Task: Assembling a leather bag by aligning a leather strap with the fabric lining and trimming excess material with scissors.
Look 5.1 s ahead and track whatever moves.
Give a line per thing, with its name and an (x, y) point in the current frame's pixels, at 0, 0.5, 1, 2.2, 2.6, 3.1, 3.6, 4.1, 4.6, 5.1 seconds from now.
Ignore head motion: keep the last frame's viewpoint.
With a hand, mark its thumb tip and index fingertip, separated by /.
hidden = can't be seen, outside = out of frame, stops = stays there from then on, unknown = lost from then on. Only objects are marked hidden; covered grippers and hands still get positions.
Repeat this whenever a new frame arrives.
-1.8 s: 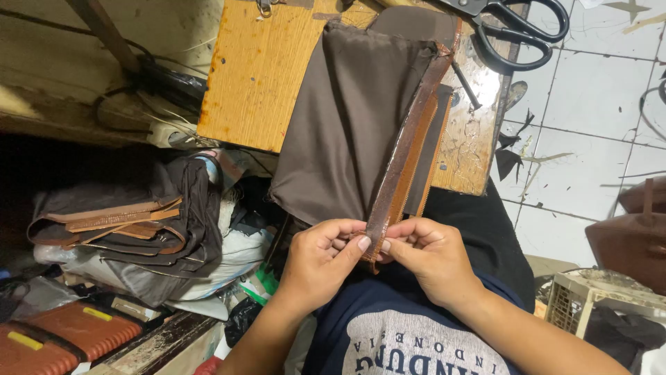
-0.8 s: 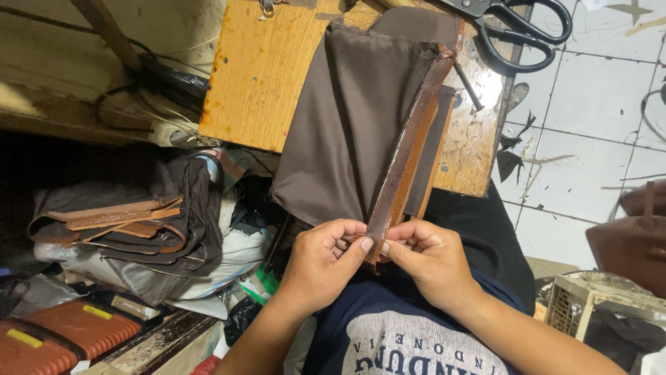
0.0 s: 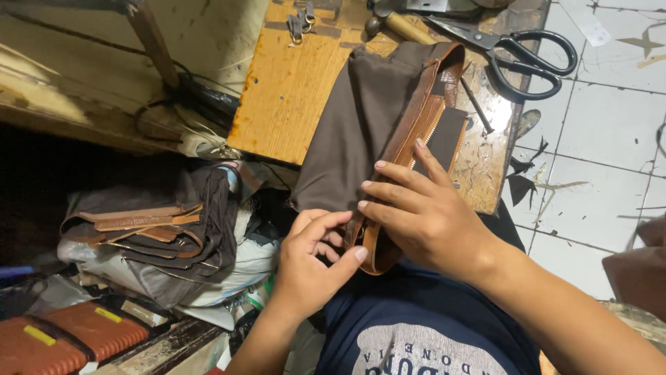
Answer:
left hand: (359, 250)/(351, 216) (350, 239)/(356, 220) (350, 240)/(355, 223) (353, 241)/(361, 225) (347, 234)/(352, 218) (344, 233)/(351, 216) (344, 232)/(352, 218) (343, 232)/(353, 218) (345, 232)/(356, 217) (342, 233)/(349, 217)
right hand: (381, 218)/(363, 207) (378, 208)/(364, 201) (377, 221)/(366, 208) (358, 242)/(364, 232) (362, 247)/(355, 225) (375, 233)/(362, 215) (372, 234)/(367, 219) (371, 236)/(367, 226) (368, 233)/(364, 223) (362, 235)/(360, 222)

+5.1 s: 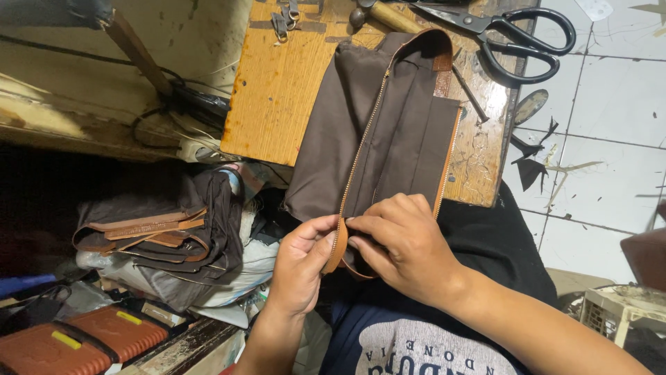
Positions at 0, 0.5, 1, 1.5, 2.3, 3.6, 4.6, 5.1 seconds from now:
brown fabric bag lining with leather trim and zipper: (375, 145) (375, 145) (374, 145) (375, 146) (375, 147) (375, 144) (377, 139) (368, 131)
left hand: (334, 234)/(342, 217) (334, 232)/(340, 217) (334, 233)/(341, 217) (335, 234)/(340, 218) (342, 238)/(343, 219) (338, 236)/(343, 215) (327, 232)/(335, 214) (317, 230)/(321, 204)
right hand: (352, 238)/(349, 224) (355, 232)/(352, 223) (350, 239)/(350, 227) (355, 238)/(349, 230) (363, 235)/(358, 221) (344, 234)/(351, 232) (341, 205)/(338, 198) (307, 179)/(324, 169)

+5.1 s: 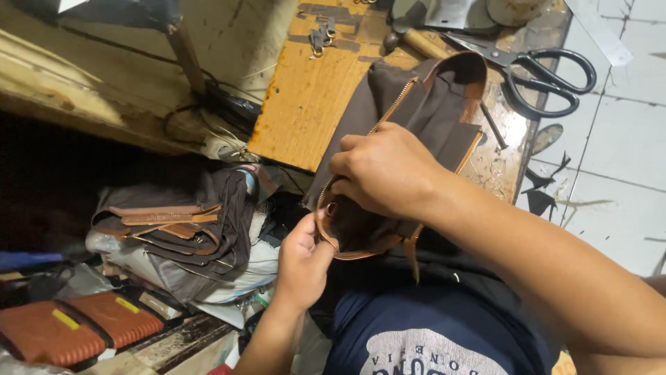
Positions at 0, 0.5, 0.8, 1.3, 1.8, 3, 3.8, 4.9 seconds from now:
brown fabric bag lining with leather trim and zipper: (395, 146) (389, 144) (388, 148) (387, 149) (388, 151) (399, 155) (400, 154) (400, 163)
left hand: (336, 234)/(342, 210) (345, 229)/(342, 213) (338, 222)/(343, 216) (330, 230)/(338, 215) (333, 235)/(340, 224) (338, 212)/(343, 226) (336, 221)/(342, 224) (370, 247)/(365, 216)
right hand: (334, 185)/(350, 177) (341, 192)/(345, 181) (354, 210)/(332, 178) (352, 216)/(357, 206) (356, 219)/(365, 210) (335, 204)/(335, 205) (345, 222)/(346, 208) (382, 256)/(388, 238)

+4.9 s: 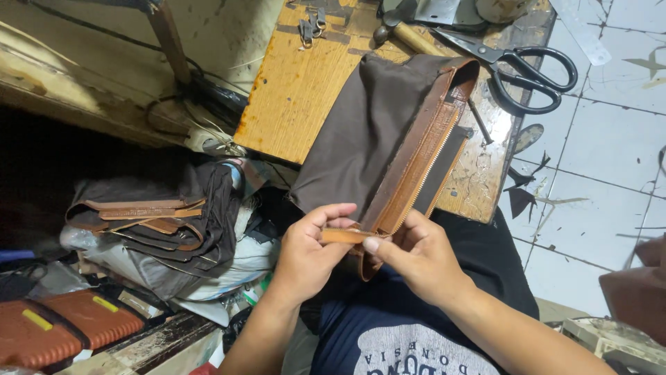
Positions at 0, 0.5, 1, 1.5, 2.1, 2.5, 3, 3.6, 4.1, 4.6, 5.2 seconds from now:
left hand: (357, 238)/(352, 207) (339, 213)/(344, 211) (324, 208)/(332, 200) (320, 202)/(317, 199) (323, 202)/(319, 206) (326, 199)/(321, 204) (298, 201)/(298, 183) (304, 206)/(319, 184) (314, 189)/(320, 202) (314, 191)/(319, 200) (308, 196)/(320, 195)
right hand: (369, 247)/(375, 229) (393, 218)/(377, 194) (343, 194)/(349, 195) (312, 179)/(311, 168) (332, 192)/(312, 177) (333, 188)/(323, 174) (335, 181)/(328, 171) (345, 178)/(332, 168) (346, 184)/(328, 173) (347, 185)/(332, 174) (347, 185)/(338, 167)

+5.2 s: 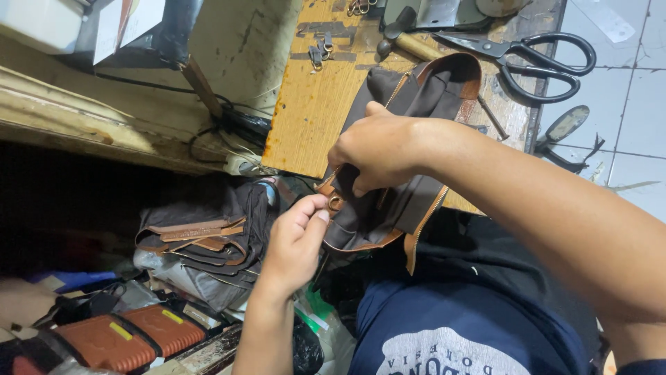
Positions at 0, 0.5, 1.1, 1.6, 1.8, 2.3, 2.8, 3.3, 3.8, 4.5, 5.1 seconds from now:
brown fabric bag lining with leather trim and zipper: (404, 155) (404, 156) (403, 157) (375, 150) (368, 146) (364, 145) (354, 153) (351, 142) (351, 140) (357, 142) (360, 142)
left hand: (323, 208)/(335, 206) (348, 216)/(341, 213) (342, 214)/(341, 215) (345, 225)/(318, 199) (342, 229)/(316, 202) (345, 236)/(326, 212) (346, 235)/(335, 235) (334, 225)/(332, 228) (341, 227)/(330, 227) (343, 232)/(332, 229) (347, 240)/(334, 232)
right hand: (358, 195)/(349, 179) (362, 197)/(352, 180) (362, 197)/(359, 183) (360, 194)/(362, 188) (366, 209)/(363, 199) (363, 218)/(352, 203) (360, 215)/(359, 210) (357, 212)/(359, 207) (357, 207)/(357, 206) (355, 211)/(348, 202) (358, 206)/(355, 200)

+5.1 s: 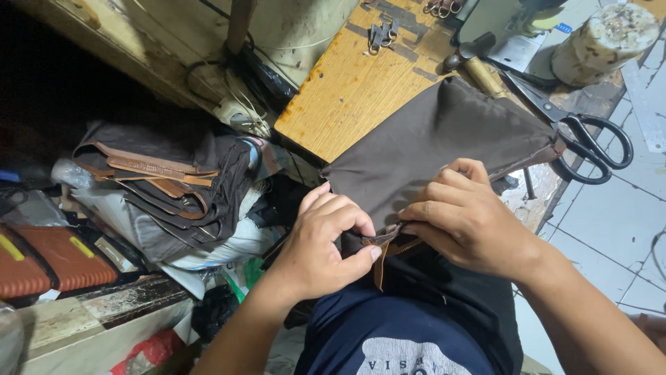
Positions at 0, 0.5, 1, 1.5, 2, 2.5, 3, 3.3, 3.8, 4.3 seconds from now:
brown fabric bag lining with leather trim and zipper: (432, 158) (433, 157) (435, 154) (445, 156) (445, 160) (457, 170) (461, 193) (459, 189) (442, 181) (425, 183)
long metal nail: (528, 182) (528, 182) (528, 182) (528, 182) (528, 182) (528, 182) (528, 182) (526, 177) (523, 170) (552, 176)
left hand: (374, 251)/(365, 239) (387, 249)/(373, 233) (385, 238)/(377, 228) (385, 235)/(379, 231) (387, 238)/(378, 237) (388, 243)/(378, 247) (402, 261)/(393, 225) (465, 281)/(486, 235) (423, 238)/(457, 197) (380, 222)/(380, 170)
right hand: (407, 224)/(403, 216) (408, 221)/(405, 210) (410, 222)/(401, 211) (404, 232)/(401, 228) (402, 234)/(406, 238) (403, 234)/(413, 243) (575, 200)/(568, 193) (536, 195)/(535, 173) (537, 198)/(535, 196) (554, 204)/(550, 198)

